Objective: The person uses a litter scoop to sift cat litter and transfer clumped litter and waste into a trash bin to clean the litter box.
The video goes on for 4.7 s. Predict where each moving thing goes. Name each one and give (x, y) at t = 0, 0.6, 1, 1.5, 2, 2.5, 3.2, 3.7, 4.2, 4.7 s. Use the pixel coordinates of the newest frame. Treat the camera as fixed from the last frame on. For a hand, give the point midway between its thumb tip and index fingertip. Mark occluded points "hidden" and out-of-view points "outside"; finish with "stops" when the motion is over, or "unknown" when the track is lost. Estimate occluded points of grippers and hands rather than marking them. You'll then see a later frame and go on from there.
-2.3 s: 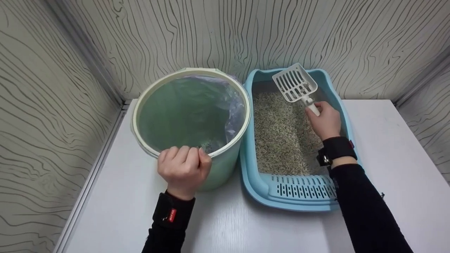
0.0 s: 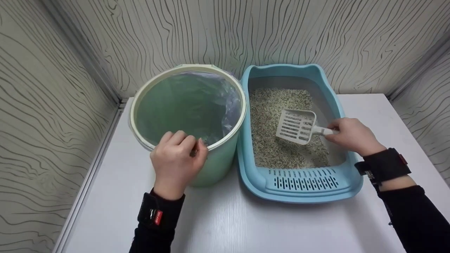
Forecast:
white slotted litter scoop: (302, 128) (315, 151) (325, 145) (320, 153) (276, 161) (273, 144) (269, 141) (260, 130) (263, 127) (268, 121)
right hand: (332, 140) (340, 151) (346, 141) (337, 147) (298, 164) (291, 153) (286, 156) (276, 143) (277, 140) (285, 138)

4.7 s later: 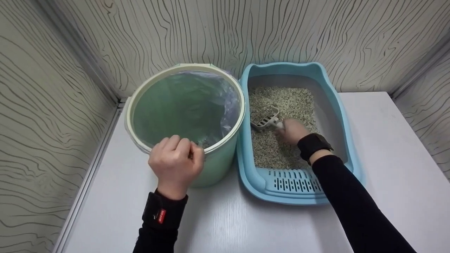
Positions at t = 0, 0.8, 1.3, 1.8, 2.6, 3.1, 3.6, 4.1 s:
white slotted litter scoop: (268, 120) (279, 102) stops
right hand: (285, 137) (298, 128) (299, 126) (300, 126) (297, 127) (299, 125) stops

